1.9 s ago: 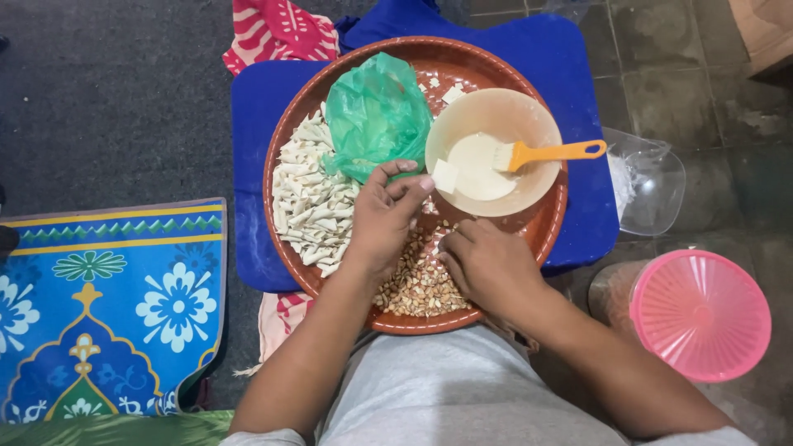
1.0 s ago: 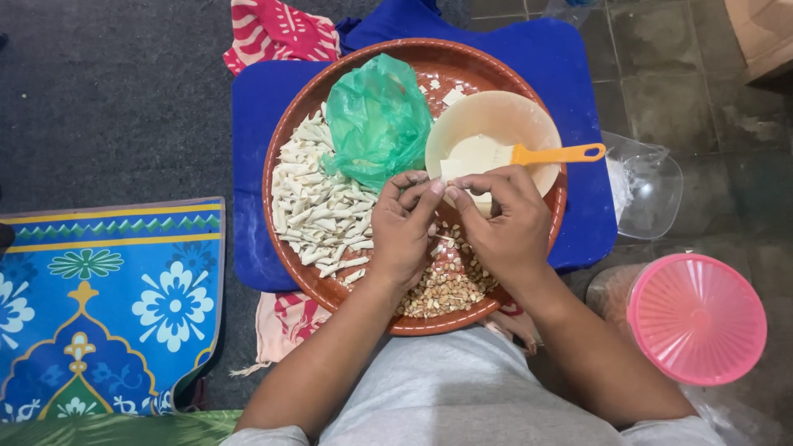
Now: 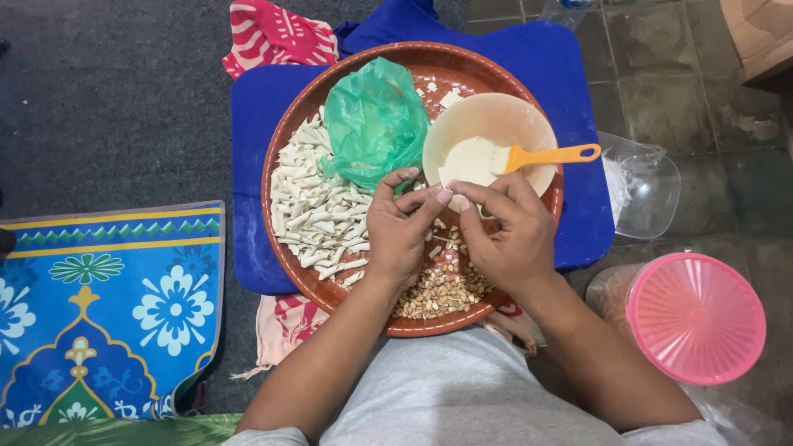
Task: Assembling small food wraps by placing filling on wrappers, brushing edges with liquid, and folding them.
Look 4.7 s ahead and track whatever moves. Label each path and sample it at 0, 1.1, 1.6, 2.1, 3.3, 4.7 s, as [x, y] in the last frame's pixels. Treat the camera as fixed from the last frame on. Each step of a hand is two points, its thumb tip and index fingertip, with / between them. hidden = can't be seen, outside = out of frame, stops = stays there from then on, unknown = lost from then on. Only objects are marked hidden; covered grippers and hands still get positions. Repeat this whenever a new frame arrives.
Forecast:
left hand: [444, 195]/[412, 176] [446, 195]/[413, 178] [457, 201]/[417, 178] [465, 214]/[423, 178] [456, 207]/[421, 175] [446, 203]/[418, 179]
right hand: [464, 199]/[454, 183] [468, 193]/[464, 188] [461, 201]/[456, 195] [477, 216]/[458, 212] [478, 211]/[470, 199] [472, 228]/[470, 201]

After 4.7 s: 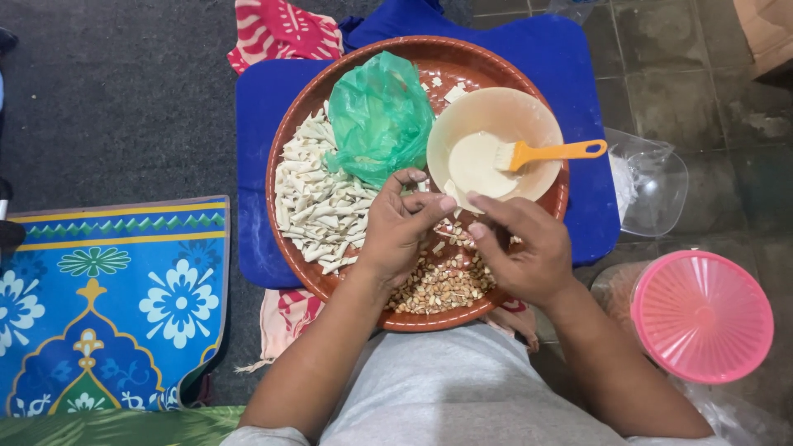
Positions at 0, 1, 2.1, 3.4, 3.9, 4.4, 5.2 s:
small white dough wrapper: [456, 195] [442, 179] [449, 192] [277, 184] [280, 188] hidden hidden
left hand: [448, 201]/[419, 177] [439, 187]/[409, 176] [450, 204]/[412, 182] [292, 190]/[267, 186] [281, 200]/[278, 190] [271, 203]/[269, 192] [323, 230]/[310, 232]
right hand: [474, 226]/[472, 199] [461, 227]/[453, 204] [494, 223]/[499, 195] [475, 220]/[469, 198] [474, 217]/[469, 202] [465, 222]/[460, 211] [420, 293]/[420, 280]

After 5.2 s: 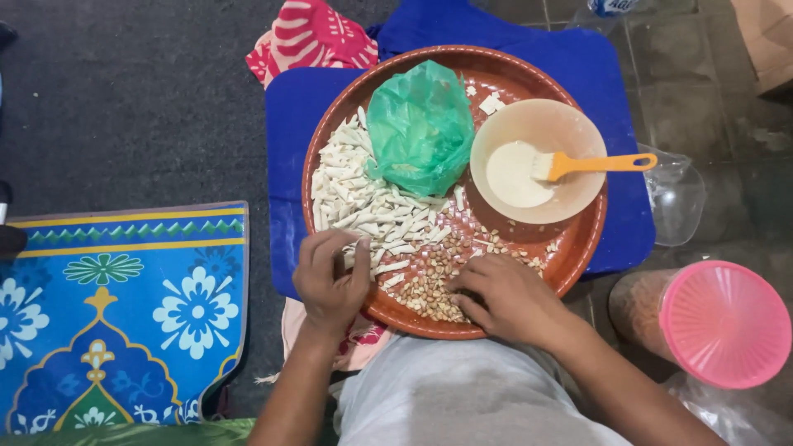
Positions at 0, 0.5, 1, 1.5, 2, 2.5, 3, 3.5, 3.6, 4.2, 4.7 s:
small white dough wrapper: hidden hidden hidden hidden hidden hidden hidden hidden hidden [454, 171] [419, 200]
green plastic bag of wrappers: [420, 128] [425, 129] [417, 126] [405, 131] [404, 129] [393, 120] [395, 122] [396, 119] [400, 120] [407, 117] [407, 117]
left hand: [367, 238]/[354, 240] [402, 155]/[412, 145] [383, 127]/[397, 160] [405, 154]/[416, 144] [405, 150]/[408, 137] [393, 109]/[389, 109] [397, 104]/[405, 97] [401, 99]/[409, 96] [412, 104]/[412, 104] [438, 176]/[434, 181] [406, 203]/[391, 197]
right hand: [459, 303]/[457, 290] [456, 304]/[452, 290] [457, 301]/[453, 285] [458, 305]/[452, 288] [459, 304]/[453, 287] [460, 305]/[454, 289] [458, 305]/[453, 289] [459, 305]/[453, 289] [459, 305]/[453, 289] [495, 274]/[496, 261] [510, 265]/[510, 256]

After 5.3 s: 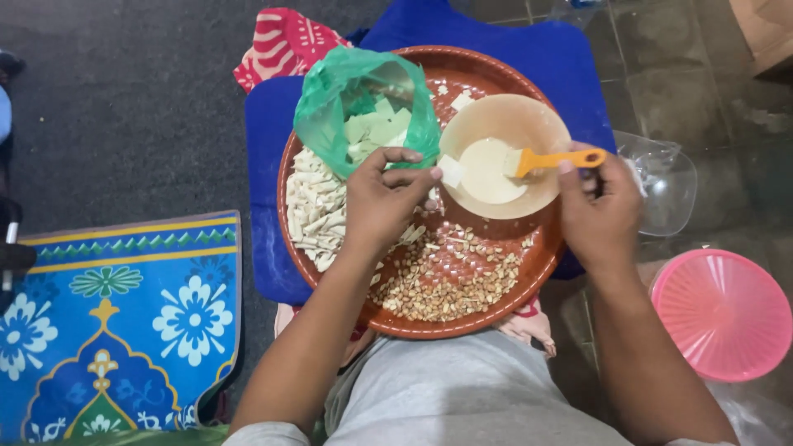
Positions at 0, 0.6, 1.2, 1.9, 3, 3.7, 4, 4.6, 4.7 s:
small white dough wrapper: [449, 171] [471, 171] [477, 163] [474, 172] [480, 171] [467, 158] [460, 179] [446, 185] [443, 183]
orange pastry brush: [551, 161] [556, 173] [543, 196] [564, 183] [555, 176] [541, 190] [553, 175] stops
left hand: [435, 175]/[419, 162] [463, 162]/[452, 144] [465, 157]/[445, 135] [457, 165]/[434, 147] [467, 163]/[442, 146] [450, 157]/[425, 141] [441, 178]/[421, 167] [428, 185]/[417, 173] [426, 184]/[418, 167]
right hand: [566, 170]/[574, 152] [580, 194]/[567, 175] [560, 209]/[542, 196] [583, 183]/[559, 175] [576, 182]/[557, 172] [557, 191]/[544, 183] [564, 188]/[601, 155] [476, 251]/[484, 242] [480, 249]/[488, 240]

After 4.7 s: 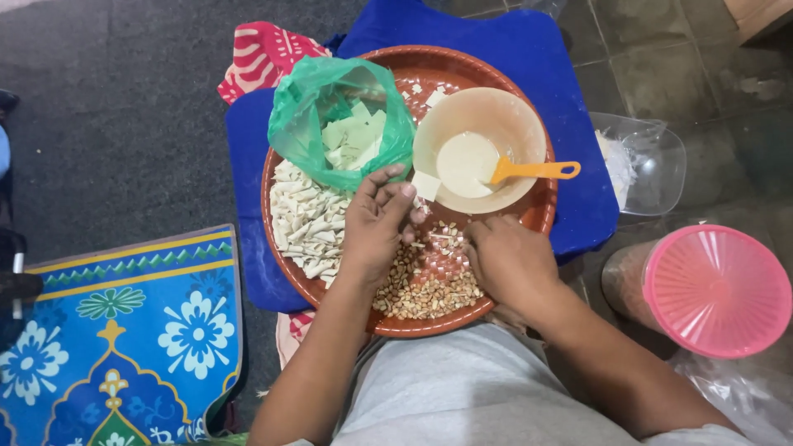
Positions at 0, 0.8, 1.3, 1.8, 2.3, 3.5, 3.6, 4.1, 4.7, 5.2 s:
small white dough wrapper: [425, 186] [443, 201] [445, 199] [454, 201] [456, 207] [448, 217] stops
left hand: [408, 188]/[400, 171] [424, 204]/[429, 198] [432, 214]/[436, 212] [443, 219]/[446, 218] [453, 223]/[452, 218] [443, 226]/[447, 228] [444, 226]/[449, 228] [450, 229]/[452, 228] [450, 228]/[451, 238] [452, 225]/[453, 228]
right hand: [469, 248]/[477, 238] [468, 241]/[459, 229] [451, 218]/[450, 211] [461, 215]/[463, 207] [465, 217]/[467, 209] [467, 220]/[463, 202] [465, 221]/[462, 208] [468, 221]/[464, 217] [469, 224]/[465, 221] [464, 227]/[464, 223]

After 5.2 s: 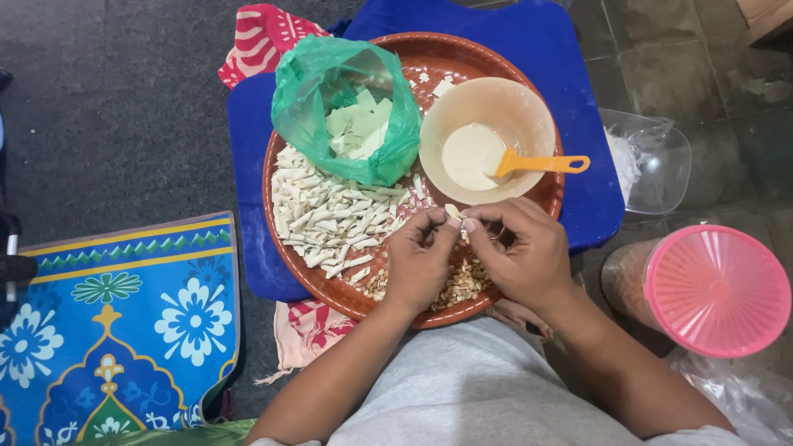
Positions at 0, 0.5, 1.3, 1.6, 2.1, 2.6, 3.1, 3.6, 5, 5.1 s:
small white dough wrapper: [455, 214] [455, 214] [464, 224] [464, 214] [467, 220] [465, 218] [461, 214] [463, 215] [327, 229] [336, 239]
left hand: [456, 219]/[457, 223] [458, 222]/[456, 225] [477, 234]/[466, 234] [465, 224]/[463, 224] [463, 225]/[464, 227] [461, 225]/[462, 225] [457, 221]/[459, 226] [461, 223]/[462, 225] [327, 239]/[326, 241] [339, 250]/[335, 252]
right hand: [469, 222]/[469, 217] [470, 223]/[467, 220] [490, 233]/[479, 230] [493, 230]/[479, 223] [492, 234]/[482, 226] [489, 235]/[477, 226] [486, 236]/[473, 225] [483, 235]/[473, 219] [470, 248]/[457, 238] [467, 251]/[456, 241]

